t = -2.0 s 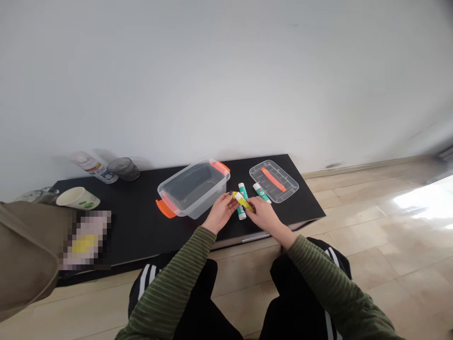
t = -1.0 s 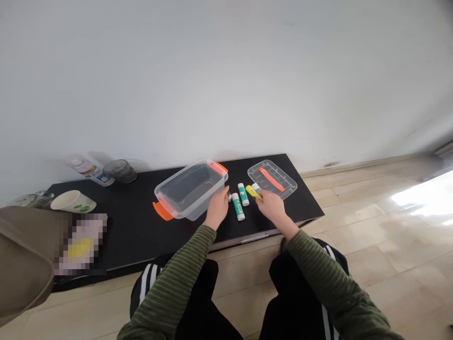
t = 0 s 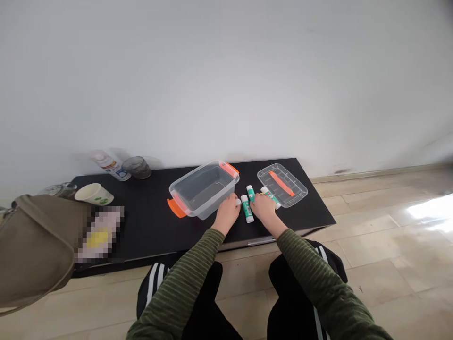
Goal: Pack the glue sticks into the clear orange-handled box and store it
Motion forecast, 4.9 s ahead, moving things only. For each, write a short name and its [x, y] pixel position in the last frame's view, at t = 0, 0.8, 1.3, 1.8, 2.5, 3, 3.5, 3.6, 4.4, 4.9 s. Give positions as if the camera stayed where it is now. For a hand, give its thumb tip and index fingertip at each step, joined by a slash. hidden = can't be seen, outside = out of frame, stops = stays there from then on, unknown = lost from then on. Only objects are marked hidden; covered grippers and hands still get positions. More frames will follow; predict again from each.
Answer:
clear plastic box with orange latches: [204, 190] [204, 190] [204, 190] [204, 190] [201, 202] [206, 209] [211, 208] [213, 208] [216, 209] [219, 208]
green and white glue stick: [251, 195] [251, 202] [253, 202] [246, 206] [224, 197] [202, 222] [183, 241] [187, 247] stops
green and white glue stick: [247, 209] [247, 209] [247, 209] [247, 209] [247, 209] [247, 209] [247, 209] [247, 209] [251, 203] [205, 215]
left hand: [238, 205]/[239, 201] [237, 191]/[238, 191] [241, 193]/[242, 190] [222, 191]/[223, 181] [171, 208]/[171, 204] [176, 222]/[175, 216] [182, 220]/[179, 210] [183, 221]/[181, 209] [185, 218]/[185, 207] [188, 215]/[189, 205]
right hand: [253, 202]/[257, 201] [258, 211]/[255, 203] [260, 211]/[255, 203] [253, 212]/[247, 211] [237, 205]/[235, 198] unknown

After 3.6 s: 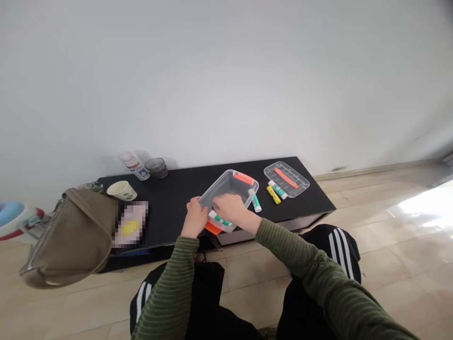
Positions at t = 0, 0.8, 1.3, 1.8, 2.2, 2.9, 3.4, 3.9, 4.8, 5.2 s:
clear plastic box with orange latches: [228, 199] [230, 200] [233, 199] [234, 199] [233, 199] [236, 199] stops
yellow glue stick: [273, 195] [273, 195] [273, 195] [273, 195] [273, 191] [274, 184] [229, 200] stops
green and white glue stick: [256, 201] [263, 192] [227, 200] [225, 212] stops
left hand: [205, 208]/[202, 200] [206, 206]/[205, 198] [209, 204]/[208, 196] [209, 203]/[209, 197] [209, 203]/[209, 196] [209, 202]/[210, 195] [211, 201]/[212, 194] stops
right hand: [220, 207]/[218, 206] [262, 196]/[264, 198] [233, 205]/[236, 201] [235, 217]/[232, 210] [256, 180]/[252, 178] [276, 190]/[277, 191] [236, 204]/[236, 200] [237, 210]/[234, 207] [273, 195]/[277, 189] [278, 192]/[280, 190]

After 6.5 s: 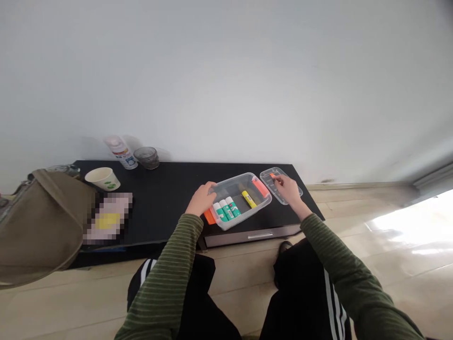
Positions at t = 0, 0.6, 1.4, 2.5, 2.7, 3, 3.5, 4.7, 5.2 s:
clear plastic box with orange latches: [238, 200] [240, 196] [247, 198] [244, 199] [243, 198] [243, 198] [242, 198] [245, 220] [260, 265]
clear lid with orange handle: [280, 184] [286, 177] [246, 194] [244, 193] [243, 192] [243, 193] [242, 193] [245, 214] [260, 260]
pale drawer with silver handle: [260, 235] [260, 235] [260, 235] [260, 235] [260, 235] [260, 235] [260, 235] [265, 259] [272, 296]
left hand: [213, 195]/[216, 186] [212, 181]/[211, 188] [218, 181]/[220, 184] [222, 187]/[223, 190] [228, 192]/[227, 192] [227, 191]/[224, 191] [222, 192]/[220, 188] [222, 219]/[217, 222] [236, 263]/[231, 263]
right hand: [276, 182]/[272, 181] [298, 184]/[297, 182] [272, 170]/[271, 177] [271, 185]/[269, 188] [267, 191]/[266, 191] [269, 192]/[266, 186] [268, 191]/[267, 184] [260, 263]/[267, 263] [263, 297]/[267, 294]

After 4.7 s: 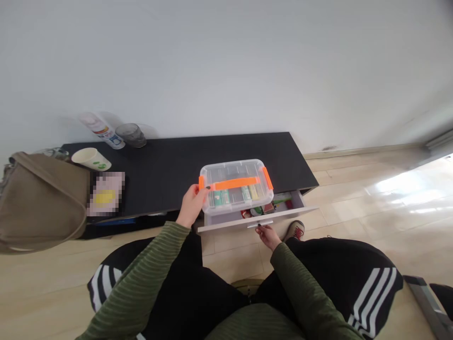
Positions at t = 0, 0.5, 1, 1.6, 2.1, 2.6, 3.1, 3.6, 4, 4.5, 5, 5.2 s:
clear plastic box with orange latches: [235, 189] [252, 227] [236, 224] [229, 205] [229, 205] [229, 205] [229, 205] [229, 205] [229, 205] [233, 223] [260, 221] [277, 212]
clear lid with orange handle: [235, 183] [252, 224] [236, 220] [231, 203] hidden hidden hidden hidden hidden [233, 220] [259, 219] [276, 207]
pale drawer with silver handle: [260, 223] [265, 251] [263, 236] [260, 219] [257, 202] [257, 202] [254, 203] [256, 208] [257, 212] [262, 247] [263, 244] [260, 230]
left hand: [210, 188]/[206, 192] [228, 226]/[224, 227] [218, 225]/[217, 227] [215, 229]/[218, 234] [239, 247]/[242, 241] [228, 206]/[225, 182] [195, 248]/[194, 234] [137, 245]/[139, 231] [136, 236]/[138, 232] [183, 243]/[183, 234] [239, 257]/[244, 257] [237, 240]/[242, 241]
right hand: [256, 226]/[262, 226] [258, 252]/[262, 249] unknown

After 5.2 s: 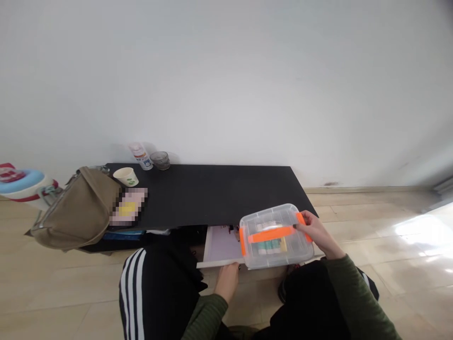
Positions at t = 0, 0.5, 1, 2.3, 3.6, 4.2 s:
clear plastic box with orange latches: [275, 238] [250, 200] [247, 190] [244, 189] [239, 188] [232, 184]
clear lid with orange handle: [274, 233] [250, 195] [247, 184] [245, 182] [278, 175] [274, 177]
pale drawer with silver handle: [260, 263] [255, 232] stops
left hand: [235, 269]/[240, 272] [226, 190]/[223, 195] [224, 180]/[224, 183] [221, 181]/[221, 188] [214, 183]/[214, 181] [209, 181]/[206, 179]
right hand: [294, 226]/[297, 222] [271, 192]/[275, 192] [267, 183]/[268, 185] [257, 201]/[255, 187] [284, 181]/[287, 181] [280, 186]/[285, 185]

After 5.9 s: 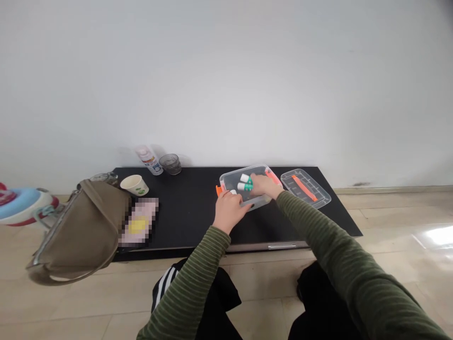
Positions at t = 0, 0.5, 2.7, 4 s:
yellow glue stick: [279, 200] [279, 200] [234, 193] [295, 189]
green and white glue stick: [234, 193] [234, 193] [234, 198] [297, 192]
green and white glue stick: [245, 187] [272, 216] [283, 202] [283, 202]
green and white glue stick: [248, 179] [274, 208] [286, 198] [286, 198]
left hand: [251, 205]/[243, 207] [267, 203]/[263, 200] [256, 216]/[254, 206] [265, 204]/[260, 202]
right hand: [246, 183]/[248, 174] [267, 216]/[266, 203] [237, 201]/[239, 195] [289, 197]/[296, 193]

